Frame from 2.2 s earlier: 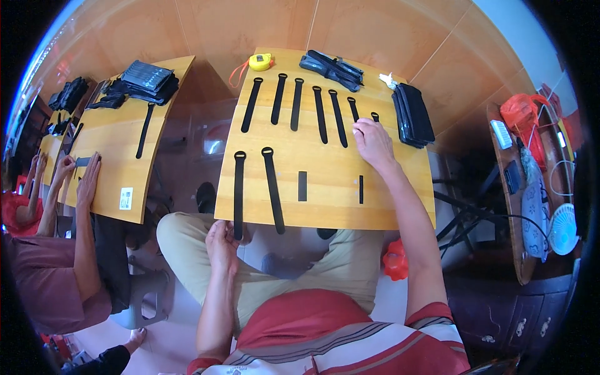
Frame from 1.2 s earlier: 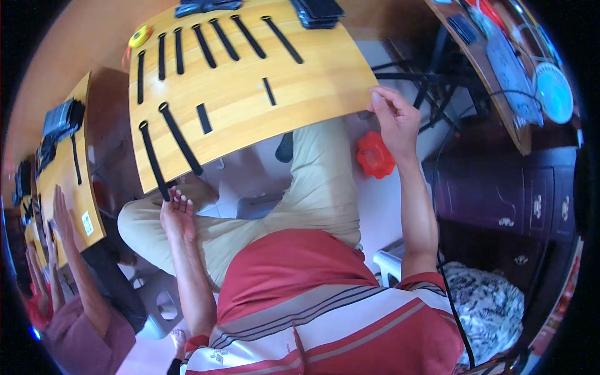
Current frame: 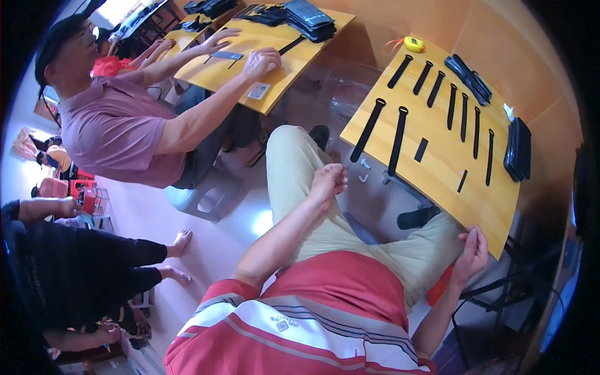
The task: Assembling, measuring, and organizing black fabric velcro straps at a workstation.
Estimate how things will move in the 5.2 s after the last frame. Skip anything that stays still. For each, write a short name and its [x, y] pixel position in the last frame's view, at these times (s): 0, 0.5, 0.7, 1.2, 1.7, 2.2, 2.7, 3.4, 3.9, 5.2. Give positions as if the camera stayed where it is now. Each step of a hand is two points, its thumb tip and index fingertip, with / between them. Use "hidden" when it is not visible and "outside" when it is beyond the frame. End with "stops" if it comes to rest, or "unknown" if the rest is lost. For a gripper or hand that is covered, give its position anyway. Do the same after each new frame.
black velcro strap with loop end: [464, 117] [464, 117] [464, 117] [464, 117] [464, 117] [464, 117] [464, 117] [464, 117] [463, 107] [440, 172]
left hand: [339, 165]/[344, 167] [340, 165]/[345, 167] [340, 165]/[345, 167] [339, 164]/[344, 166] [340, 163]/[345, 166] [341, 165]/[346, 166] [337, 164]/[342, 165] [347, 167]/[351, 169] [354, 170]/[357, 173] [438, 190]/[442, 184]
right hand: [473, 232]/[473, 225] [464, 228]/[464, 221] [463, 227]/[463, 219] [465, 221]/[464, 212] [469, 219]/[468, 210] [514, 195]/[515, 181] [518, 97]/[516, 86] [463, 143]/[467, 140] [466, 139]/[466, 142] [451, 209]/[457, 206]

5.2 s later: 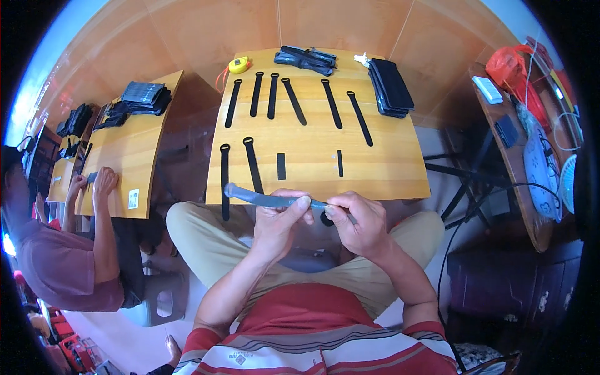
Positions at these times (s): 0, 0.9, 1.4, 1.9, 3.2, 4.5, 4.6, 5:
black velcro strap with loop end: [277, 201] [255, 211] [255, 213] [269, 190] [281, 187] [279, 177] stops
left hand: [305, 202]/[306, 194] [296, 207]/[291, 200] [298, 210]/[292, 202] [307, 216]/[308, 208] [315, 221]/[316, 216] [312, 226]/[311, 218] stops
right hand: [328, 209]/[332, 203] [313, 199]/[313, 189] [317, 200]/[315, 192] [321, 208]/[323, 202] [328, 217]/[327, 210] [322, 220]/[322, 215] stops

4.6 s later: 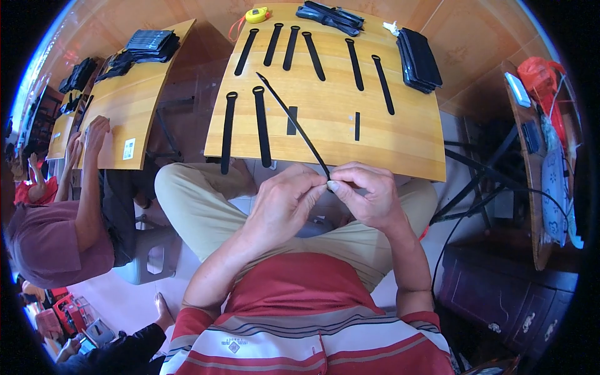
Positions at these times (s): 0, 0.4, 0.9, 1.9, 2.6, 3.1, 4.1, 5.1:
black velcro strap with loop end: [295, 122] [294, 123] [296, 122] [324, 144] [341, 76] [336, 61] [331, 59] [331, 59]
left hand: [322, 190]/[321, 181] [320, 190]/[319, 182] [319, 184]/[316, 181] [322, 213]/[317, 212] [299, 212]/[297, 211] [296, 210]/[296, 208] stops
right hand: [333, 184]/[334, 179] [332, 184]/[332, 178] [331, 186]/[329, 179] [324, 161]/[320, 151] [338, 74]/[345, 60] [335, 65]/[338, 54] [328, 60]/[331, 60] [314, 57]/[319, 59]

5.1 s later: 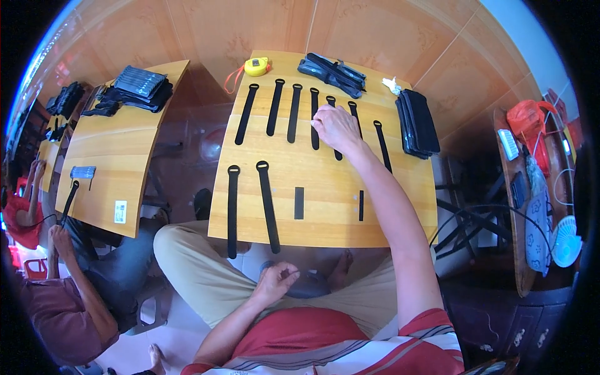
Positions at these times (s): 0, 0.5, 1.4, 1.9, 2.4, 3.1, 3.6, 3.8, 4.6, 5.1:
black velcro strap with loop end: [268, 206] [268, 206] [268, 206] [268, 206] [268, 206] [268, 206] [268, 206] [268, 206] [269, 213] [270, 224]
left hand: [296, 274]/[294, 271] [296, 273]/[294, 270] [291, 274]/[289, 270] [289, 276]/[286, 273] [285, 279]/[282, 275] [285, 275]/[283, 273] [292, 272]/[289, 268] [282, 253]/[275, 246] [268, 250]/[276, 254] [271, 271]/[278, 274]
right hand: [316, 122]/[320, 123] [324, 120]/[327, 116] [342, 231]/[336, 231] [403, 157]/[389, 150] [379, 237]/[375, 250] [353, 244]/[350, 252] [347, 262]/[347, 262] [338, 268]/[339, 267] [291, 276]/[291, 271] [270, 264]/[278, 261]

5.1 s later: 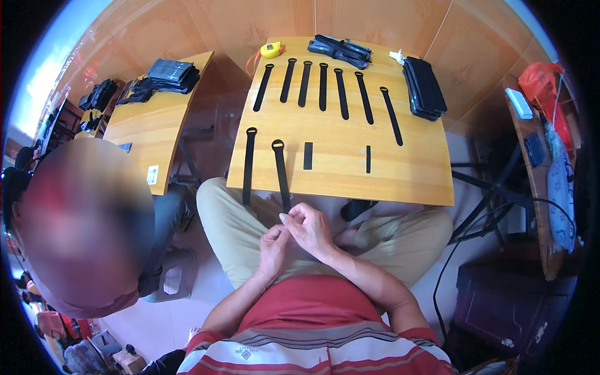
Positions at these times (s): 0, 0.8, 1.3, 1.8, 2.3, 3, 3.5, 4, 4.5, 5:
black velcro strap with loop end: [282, 177] [289, 176] [277, 164] [277, 158] stops
small stack of black velcro straps: hidden hidden hidden hidden hidden [342, 44] [341, 44] [357, 10] [347, 23] [313, 117]
left hand: [285, 228]/[292, 232] [292, 226]/[296, 233] [285, 203]/[291, 209] [288, 232]/[287, 231] [260, 223]/[252, 211] [336, 64]/[336, 54] [337, 62]/[337, 54] [337, 61]/[336, 55] [377, 43]/[375, 48] [333, 141]/[340, 133]
right hand: [283, 217]/[292, 217] [294, 211]/[297, 204] [311, 195]/[312, 188] [359, 61]/[364, 57] [359, 56]/[357, 49] [358, 46]/[357, 47] [353, 41]/[356, 44] [375, 4]/[379, 11] [386, 48]/[384, 44] [356, 175]/[352, 154]

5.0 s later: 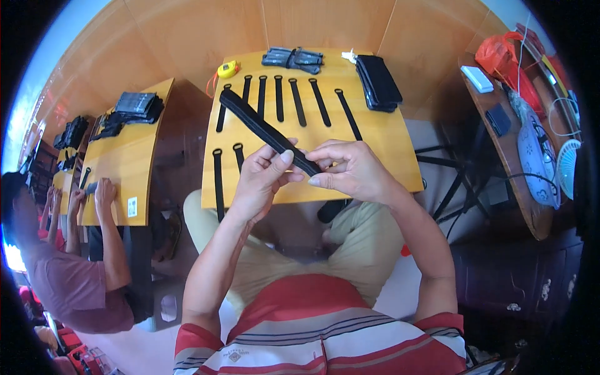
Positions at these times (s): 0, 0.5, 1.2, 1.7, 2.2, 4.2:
small stack of black velcro straps: [268, 133] [264, 159] [275, 167] [276, 169] [276, 174] [285, 184]
left hand: [290, 152]/[296, 143] [290, 201]/[284, 194] [302, 220]/[291, 207] [304, 227]/[292, 214] [297, 230]/[287, 216] [312, 242]/[305, 237]
right hand: [316, 181]/[310, 161] [307, 215]/[308, 202] [319, 223]/[316, 216] [321, 225]/[317, 220] [319, 226]/[313, 219] [318, 224]/[312, 213]

